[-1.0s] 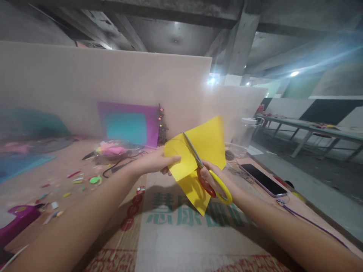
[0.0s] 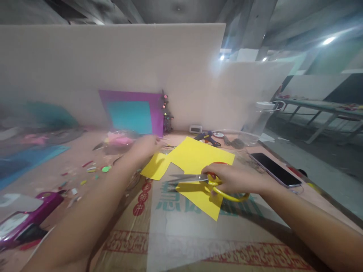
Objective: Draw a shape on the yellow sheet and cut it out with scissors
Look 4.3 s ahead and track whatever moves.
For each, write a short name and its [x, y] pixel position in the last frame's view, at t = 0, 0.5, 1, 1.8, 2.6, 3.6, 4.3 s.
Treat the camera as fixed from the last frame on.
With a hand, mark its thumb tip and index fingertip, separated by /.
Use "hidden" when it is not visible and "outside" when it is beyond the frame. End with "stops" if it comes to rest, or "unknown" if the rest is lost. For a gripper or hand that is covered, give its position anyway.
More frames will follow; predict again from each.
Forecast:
large yellow sheet: [200, 165] [203, 160] [199, 112] [216, 100] [222, 68] [227, 91] [202, 115]
scissors with red and yellow handles: [205, 179] [199, 193] [203, 194] stops
left hand: [165, 146]/[160, 145] [181, 153]/[180, 146] [174, 107]/[179, 107] [151, 117]/[147, 104] [146, 110]/[150, 104] [153, 124]/[136, 111] [148, 130]/[138, 117]
right hand: [212, 190]/[203, 177] [210, 200]/[198, 192] unknown

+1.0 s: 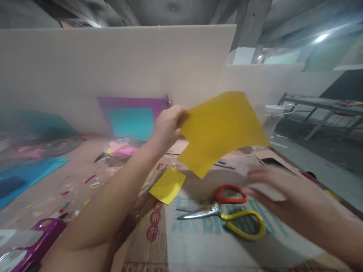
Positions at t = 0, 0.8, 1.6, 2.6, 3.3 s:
large yellow sheet: [222, 128] [231, 109] [239, 74] [242, 98] [214, 124]
left hand: [186, 118]/[191, 117] [156, 125]/[151, 111] [149, 117]/[153, 110] [157, 131]/[138, 118] [152, 137]/[140, 124]

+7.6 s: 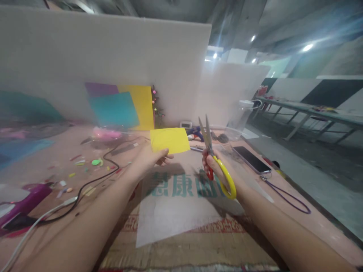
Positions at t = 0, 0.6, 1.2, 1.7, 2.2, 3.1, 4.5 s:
scissors with red and yellow handles: [212, 156] [205, 164] [207, 161] [209, 161] [208, 161] [207, 162] [205, 163]
left hand: [172, 149]/[170, 149] [172, 144]/[173, 145] [180, 149]/[178, 147] [186, 153]/[182, 151] [181, 151]/[178, 151] [173, 148]/[167, 162] [168, 143]/[161, 157]
right hand: [205, 158]/[202, 156] [200, 165]/[196, 164] [201, 164]/[197, 163] [204, 161]/[200, 163] unknown

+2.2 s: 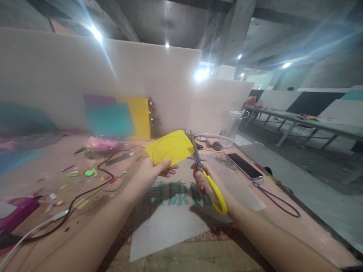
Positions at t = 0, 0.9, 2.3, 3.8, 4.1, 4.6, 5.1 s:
left hand: [176, 159]/[173, 160] [168, 157]/[163, 171] [163, 152]/[157, 166] [165, 157]/[157, 171] stops

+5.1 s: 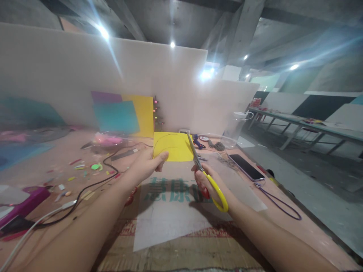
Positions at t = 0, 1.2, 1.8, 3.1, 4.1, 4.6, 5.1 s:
small yellow piece with drawn outline: [174, 147] [171, 145] [170, 144] [174, 152] [177, 155] [176, 153] [176, 151]
left hand: [168, 153]/[160, 167] [166, 150]/[158, 163] [165, 148]/[158, 161] [178, 156]/[177, 163] [180, 157]/[181, 164] unknown

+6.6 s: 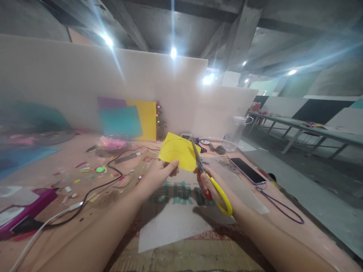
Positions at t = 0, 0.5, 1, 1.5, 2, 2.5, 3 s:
left hand: [179, 160]/[177, 171] [179, 159]/[177, 170] [178, 159]/[176, 170] [177, 157]/[175, 168] [176, 155]/[174, 167] [175, 155]/[172, 166] [175, 154]/[172, 164]

